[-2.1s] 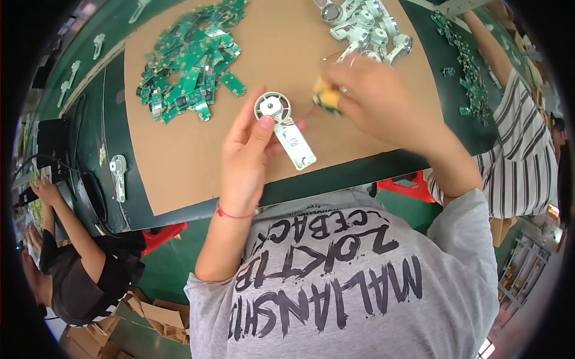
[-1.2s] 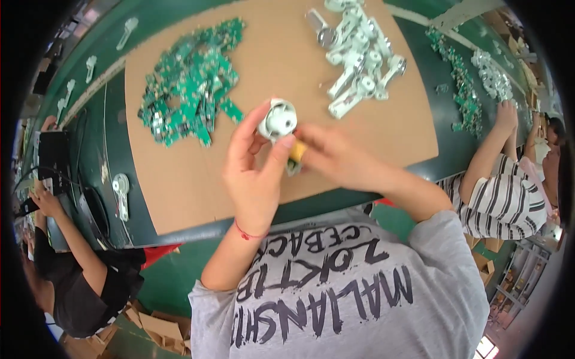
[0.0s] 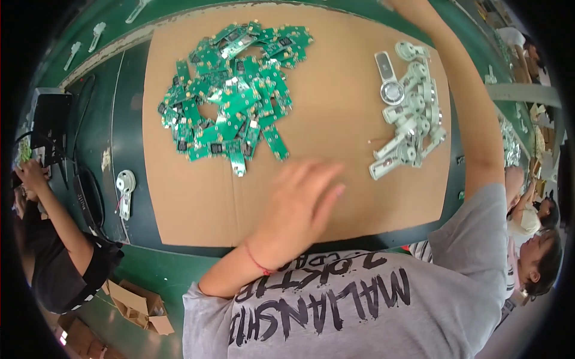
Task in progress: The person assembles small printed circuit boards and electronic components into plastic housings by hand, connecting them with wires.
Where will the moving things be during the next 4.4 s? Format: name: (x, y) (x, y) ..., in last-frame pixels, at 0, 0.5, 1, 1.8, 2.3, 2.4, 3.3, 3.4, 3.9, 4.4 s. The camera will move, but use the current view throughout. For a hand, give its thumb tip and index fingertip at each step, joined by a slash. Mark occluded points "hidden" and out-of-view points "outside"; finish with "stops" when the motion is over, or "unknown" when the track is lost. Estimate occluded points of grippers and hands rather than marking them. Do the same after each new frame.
white plastic fan housing: (380, 35) (329, 239) (369, 272) (376, 278) (367, 291) (366, 295) (376, 283) (384, 291) (360, 286) (350, 233)
green circuit board: (275, 143) (282, 132) (314, 197) (343, 225) (350, 227) (350, 229) (347, 244) (349, 234) (365, 233) (383, 232)
left hand: (331, 187)/(338, 166) (277, 141)/(276, 113) (315, 198)/(320, 188) (337, 217)/(346, 206) (327, 214)/(350, 209) (325, 217)/(351, 210) (333, 224)/(325, 191) (334, 219)/(326, 185) (330, 197)/(353, 204) (331, 190)/(336, 158)
right hand: outside (331, 217)/(326, 216) (359, 205)/(355, 192) (356, 216)/(346, 213) (354, 224)/(363, 222) (353, 226)/(365, 228) (346, 226)/(344, 221) (352, 229)/(357, 223) (350, 248)/(356, 245) (377, 210)/(380, 200)

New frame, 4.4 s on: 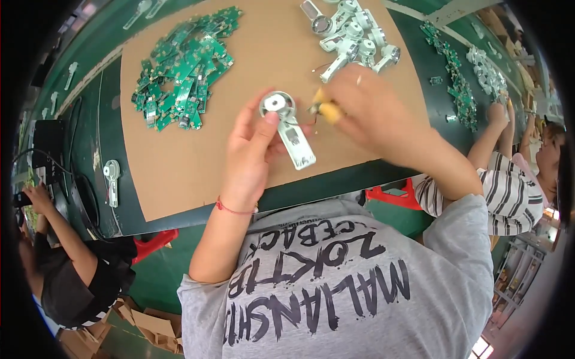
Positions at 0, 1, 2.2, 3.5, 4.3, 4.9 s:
white plastic fan housing: (287, 128) (283, 115) outside stops
green circuit board: (316, 108) (293, 135) outside hidden hidden hidden
white plastic fan housing: hidden hidden outside (285, 151) (296, 161) (321, 182)
green circuit board: hidden hidden hidden (277, 136) (270, 129) (291, 144)
left hand: (275, 114)/(277, 91) (277, 118)/(257, 77) (267, 106)/(262, 81) (280, 143)/(278, 135) (272, 136)/(274, 130) (294, 151)/(302, 135)
right hand: (331, 119)/(325, 105) (300, 126)/(298, 113) outside (302, 160)/(296, 149) (311, 147)/(301, 143) (305, 160)/(300, 167)

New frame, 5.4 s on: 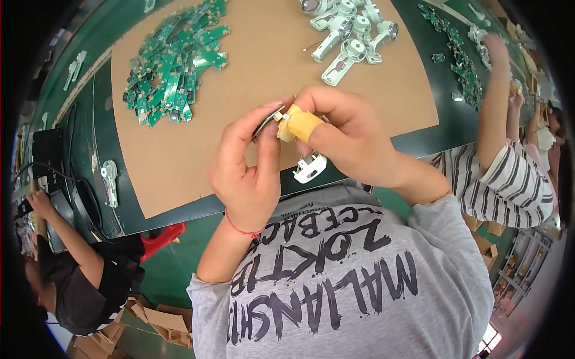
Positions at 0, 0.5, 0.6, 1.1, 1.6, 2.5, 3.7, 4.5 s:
white plastic fan housing: (310, 167) (316, 164) (315, 168) (316, 171) (303, 135) (293, 166) (274, 106) outside
green circuit board: (268, 122) (276, 122) (274, 122) (277, 122) (270, 118) (281, 130) (289, 124) outside
left hand: (273, 122)/(273, 104) (264, 127)/(272, 103) (262, 129)/(270, 106) (256, 133)/(271, 108) (264, 115)/(232, 90) (306, 137)/(337, 140) (267, 105)/(247, 66) (257, 79)/(223, 50)
right hand: (296, 129)/(294, 135) (296, 125)/(289, 143) (294, 128)/(289, 148) (291, 127)/(284, 146) (293, 111)/(284, 100) (306, 156)/(304, 144) (297, 120)/(295, 106) outside

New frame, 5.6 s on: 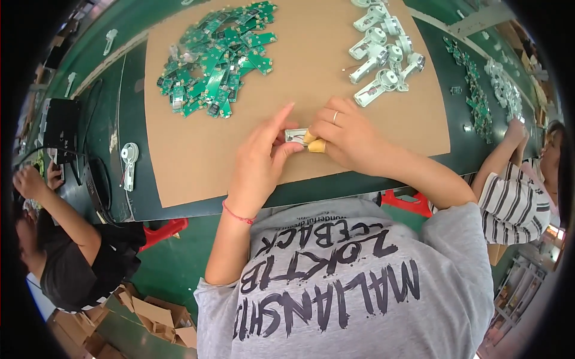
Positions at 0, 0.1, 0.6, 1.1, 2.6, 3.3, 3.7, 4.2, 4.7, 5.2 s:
white plastic fan housing: (299, 136) (303, 139) (309, 140) (344, 156) (344, 174) (341, 152) (326, 130) (321, 110) (310, 93) (304, 10)
green circuit board: hidden hidden (220, 106) (276, 121) (301, 131) (317, 140) (326, 145) (316, 136) (307, 126) (304, 58)
left hand: (299, 148)/(293, 108) (292, 142)/(286, 109) (230, 112)/(224, 101) (289, 131)/(279, 99) (300, 140)/(313, 110) (309, 127)/(331, 122) (317, 132)/(302, 87) (307, 111)/(293, 76) (290, 95)/(272, 66) (290, 84)/(242, 54)
right hand: (322, 143)/(317, 136) (326, 140)/(319, 133) (327, 144)/(319, 141) (331, 140)/(324, 131) (327, 134)/(321, 138) (338, 133)/(336, 126) (335, 129)/(324, 124) (329, 115)/(333, 91) (318, 121)/(309, 120) (304, 35)/(298, 54)

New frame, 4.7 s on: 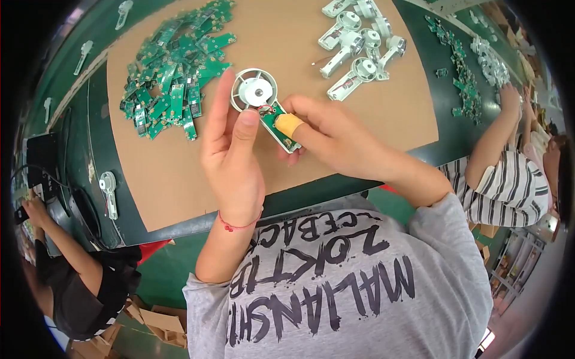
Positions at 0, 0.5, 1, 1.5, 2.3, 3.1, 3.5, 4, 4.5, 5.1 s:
white plastic fan housing: (265, 108) (250, 5) (111, 35) stops
green circuit board: (279, 127) (270, 52) outside hidden hidden hidden hidden hidden hidden hidden
white plastic fan housing: hidden hidden hidden hidden (281, 160) (306, 167) (322, 171) (323, 201) (320, 215) (297, 225)
green circuit board: hidden (202, 54) (202, 54) (202, 54) (226, 61) (266, 170) (230, 158) (257, 163) (271, 162) (272, 165)
left hand: (248, 107)/(227, 74) (247, 93)/(193, 66) (261, 113)/(246, 81) (286, 126)/(284, 104) (224, 72)/(218, 59) (269, 168)/(263, 163) (239, 154)/(232, 141) (271, 154)/(257, 134) (273, 149)/(275, 135) (261, 151)/(263, 138)
right hand: (286, 128)/(276, 127) (263, 31)/(259, 52) outside outside (299, 143)/(287, 137) (289, 148)/(277, 143) (301, 134)/(297, 132) (303, 143)/(298, 149) (295, 149)/(289, 161) (286, 159)/(281, 165)

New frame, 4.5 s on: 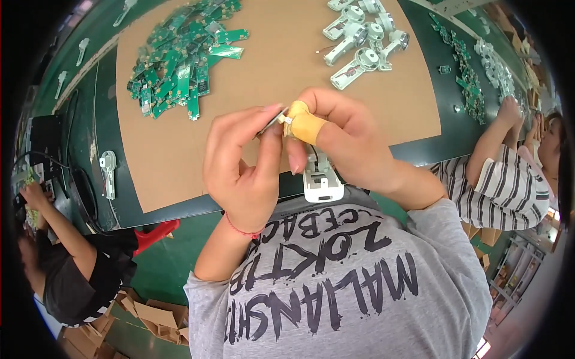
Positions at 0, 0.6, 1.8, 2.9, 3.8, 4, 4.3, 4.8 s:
white plastic fan housing: (321, 177) (296, 185) (290, 173) (277, 91) outside hidden hidden hidden
green circuit board: (272, 122) (273, 123) hidden (287, 123) outside hidden hidden hidden
white plastic fan housing: hidden hidden hidden hidden hidden hidden (270, 59) (313, 149)
green circuit board: hidden hidden hidden (227, 49) (227, 49) (227, 49) (232, 52) (292, 104)
left hand: (276, 125)/(278, 108) (263, 127)/(266, 108) (287, 125)/(319, 133) (283, 101)/(260, 60) (281, 89)/(278, 61) (303, 100)/(302, 77) (221, 64)/(233, 49) (293, 113)/(292, 102)
right hand: (298, 121)/(291, 134) (288, 131)/(283, 138) (295, 155)/(289, 147) (285, 116)/(288, 110) outside outside (299, 54)/(281, 47) (315, 122)/(305, 119)

